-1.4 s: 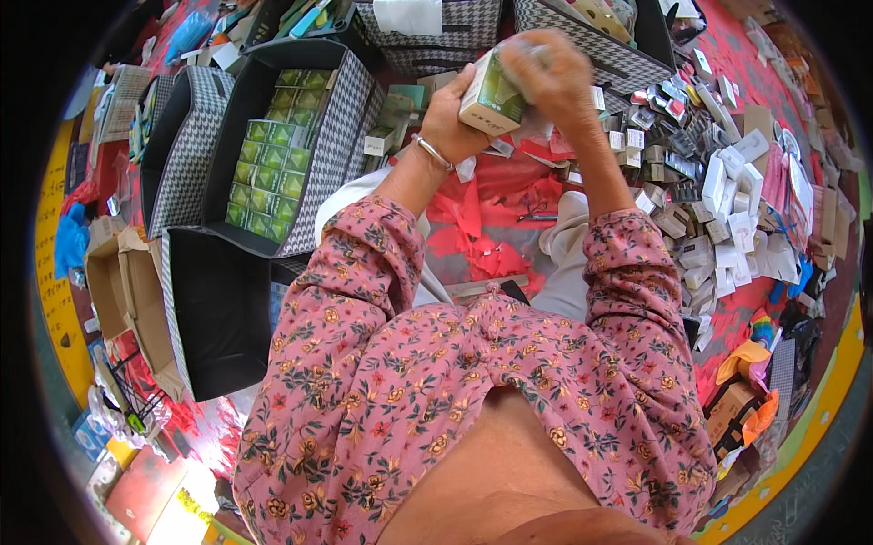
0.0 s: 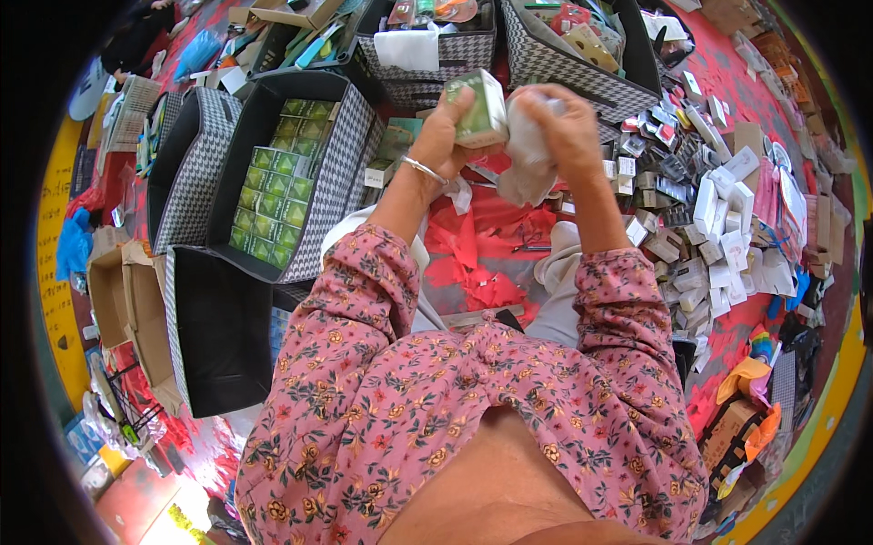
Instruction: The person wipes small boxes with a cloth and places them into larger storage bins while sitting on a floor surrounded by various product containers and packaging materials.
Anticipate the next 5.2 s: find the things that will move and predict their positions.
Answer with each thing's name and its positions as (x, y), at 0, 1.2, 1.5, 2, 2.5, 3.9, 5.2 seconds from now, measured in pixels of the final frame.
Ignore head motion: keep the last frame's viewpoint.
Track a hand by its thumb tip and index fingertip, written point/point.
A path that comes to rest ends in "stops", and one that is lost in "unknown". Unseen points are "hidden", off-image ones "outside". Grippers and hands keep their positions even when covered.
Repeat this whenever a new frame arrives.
grey-white wiping cloth: (529, 147) (546, 157) (537, 162) (543, 168) (545, 165) (647, 163) (565, 146)
green light bulb box: (476, 110) (353, 99) (280, 156) (320, 145) (328, 150) hidden hidden
green light bulb box: hidden hidden hidden hidden hidden (567, 130) (498, 110)
left hand: (459, 88)/(483, 86) (320, 85)/(346, 77) (273, 157)/(273, 159) (321, 141)/(301, 146) (319, 154)/(304, 151) (310, 84)/(313, 60) (460, 81)/(507, 95)
right hand: (525, 98)/(519, 98) (551, 93)/(550, 102) (534, 99)/(535, 108) (540, 105)/(542, 114) (541, 103)/(546, 112) (651, 119)/(656, 123) (572, 73)/(570, 90)

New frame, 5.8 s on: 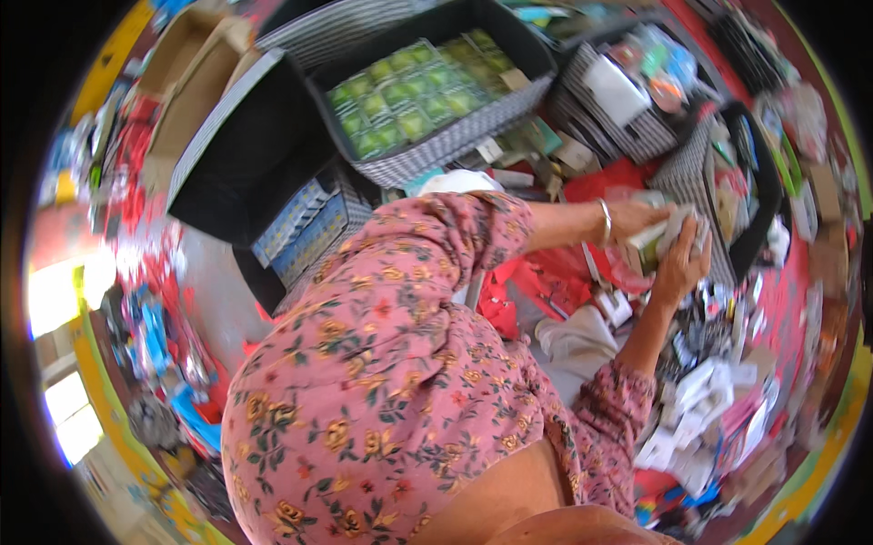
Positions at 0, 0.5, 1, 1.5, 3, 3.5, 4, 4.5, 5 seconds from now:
grey-white wiping cloth: (679, 232) (699, 238) (672, 257) (658, 260) (649, 247) (668, 274) (704, 259) (656, 269) (685, 277)
green light bulb box: (649, 243) (646, 220) (641, 202) (633, 170) (643, 187) (652, 201) (653, 201) (654, 195) (658, 185)
left hand: (667, 208)/(670, 226) (647, 256)/(656, 200) (657, 191)/(669, 201) (635, 141)/(657, 159) (648, 170)/(650, 181) (659, 205)/(663, 198) (657, 209)/(663, 201) (654, 210)/(668, 181) (664, 165)/(673, 182)
right hand: (685, 224)/(689, 214) (712, 229)/(715, 227) (714, 234)/(706, 235) (675, 230)/(675, 227) (650, 214)/(678, 202) (703, 233)/(694, 232) (725, 247)/(724, 254) (672, 230)/(688, 210) (660, 221)/(690, 205)

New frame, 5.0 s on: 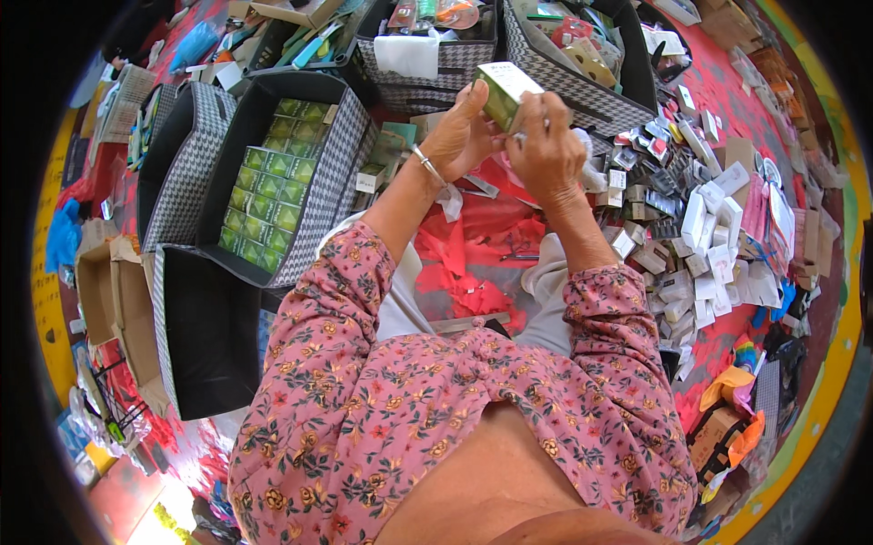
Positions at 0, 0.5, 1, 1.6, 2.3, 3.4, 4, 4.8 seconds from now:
grey-white wiping cloth: (584, 158) (541, 124) (565, 128) (536, 180) (516, 176) (527, 168) (540, 170) (534, 180)
green light bulb box: (507, 95) (509, 125) (516, 120) (476, 92) (488, 91) (506, 84) (390, 59) (276, 131)
left hand: (478, 83)/(505, 87) (516, 135)/(497, 99) (496, 110)/(521, 103) (444, 74)/(486, 70) (466, 76)/(486, 70) (501, 118)/(464, 59) (414, 86)/(353, 44) (277, 142)/(262, 132)
right hand: (521, 130)/(531, 94) (549, 101)/(560, 91) (582, 86)/(580, 88) (537, 108)/(523, 126) (504, 123)/(519, 114) (520, 104)/(515, 111) (534, 100)/(526, 106) (527, 126)/(527, 133)

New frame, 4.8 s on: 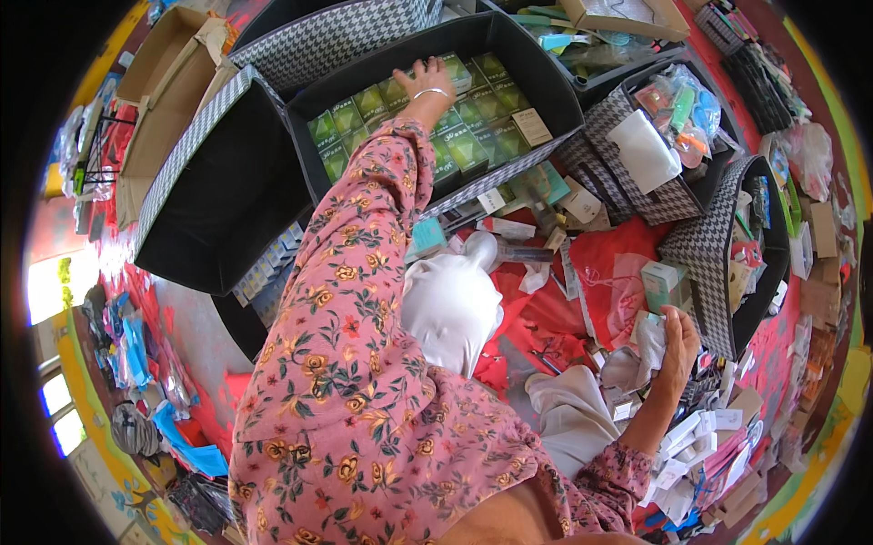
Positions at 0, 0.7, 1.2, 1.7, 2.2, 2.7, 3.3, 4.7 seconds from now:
grey-white wiping cloth: (638, 352) (637, 362) (649, 380) (601, 482) (554, 454) (564, 428) (582, 418) (617, 357)
green light bulb box: (453, 75) hidden hidden hidden hidden hidden hidden (474, 100)
left hand: (445, 86)/(439, 62) (477, 99)/(481, 74) (634, 221)/(671, 195) (582, 346)/(598, 332) (560, 330)/(580, 321) (552, 326)/(571, 317) (541, 312)/(556, 304) (634, 318)/(672, 250)
right hand: (673, 312)/(664, 310) (676, 320)/(666, 320) (689, 337)/(671, 345) (629, 487)/(627, 481) (579, 443)/(579, 447) (596, 428)/(587, 434) (603, 431)/(601, 427) (662, 311)/(638, 303)

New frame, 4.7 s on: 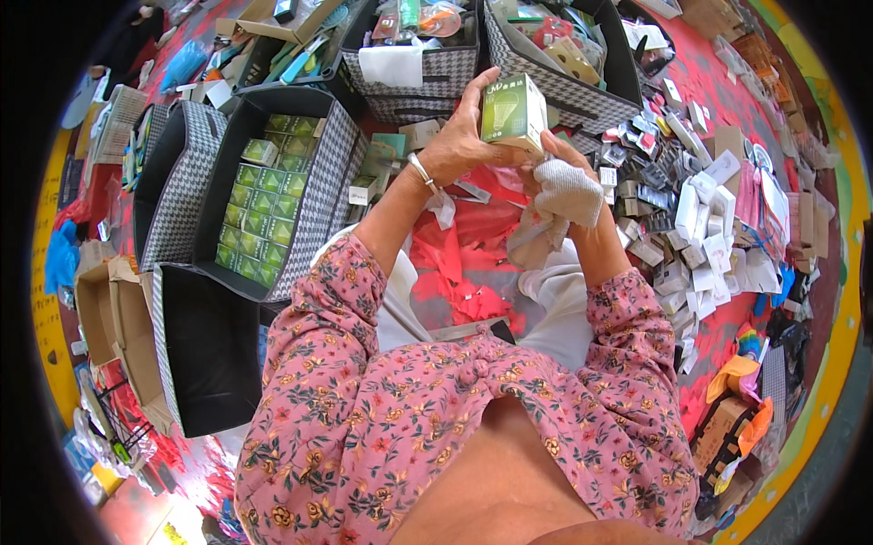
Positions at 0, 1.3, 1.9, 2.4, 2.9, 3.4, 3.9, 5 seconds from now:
grey-white wiping cloth: (557, 207) (558, 150) (557, 156) (596, 129) (557, 103) (560, 130) (553, 104) (578, 149)
green light bulb box: (514, 116) (521, 109) (545, 96) (523, 121) (514, 120) (503, 108) (529, 125) (520, 105)
left hand: (523, 157)/(498, 72) (502, 93)/(519, 87) (496, 73)/(517, 97) (508, 90)/(537, 100) (491, 92)/(529, 96) (478, 89)/(514, 87) (515, 97)/(546, 112) (490, 85)/(512, 92)
right hand: (550, 127)/(522, 144) (551, 121)/(551, 120) (536, 115)/(558, 88) (615, 78)/(614, 77) (557, 84)/(572, 77) (564, 90)/(571, 82) (552, 81)/(559, 73) (601, 81)/(592, 91)

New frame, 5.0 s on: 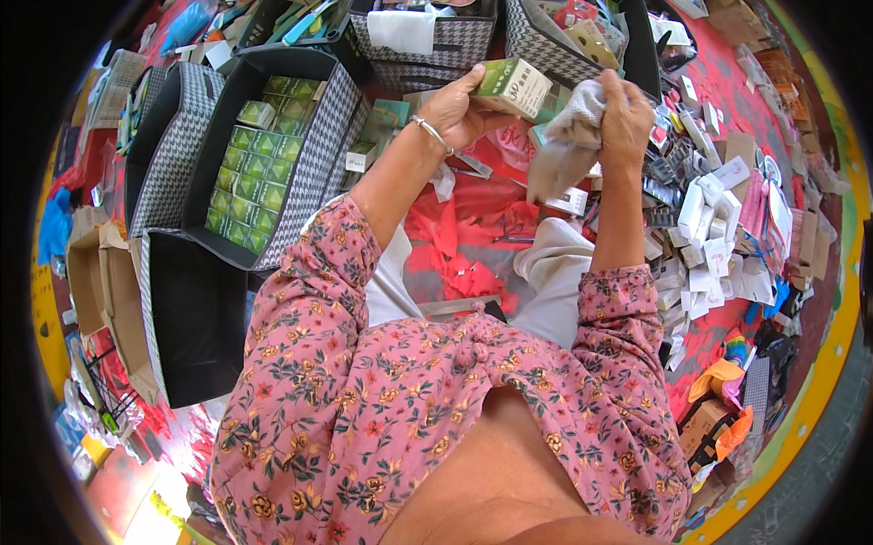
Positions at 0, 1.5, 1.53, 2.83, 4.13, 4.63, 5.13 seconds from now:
grey-white wiping cloth: (567, 139) (504, 154) (504, 157) (515, 175) (547, 171) (506, 139) (604, 137)
green light bulb box: (513, 89) (497, 64) (496, 66) (270, 97) (305, 102) hidden hidden
left hand: (483, 66)/(507, 74) (478, 92)/(433, 28) (483, 99)/(437, 24) (279, 98)/(241, 99) (305, 111)/(303, 100) (502, 116)/(502, 104) (536, 140)/(546, 139)
right hand: (599, 73)/(590, 82) (507, 88)/(503, 74) (507, 89)/(502, 78) (501, 102)/(492, 113) (555, 94)/(539, 107) (527, 77)/(515, 88) (642, 83)/(630, 86)

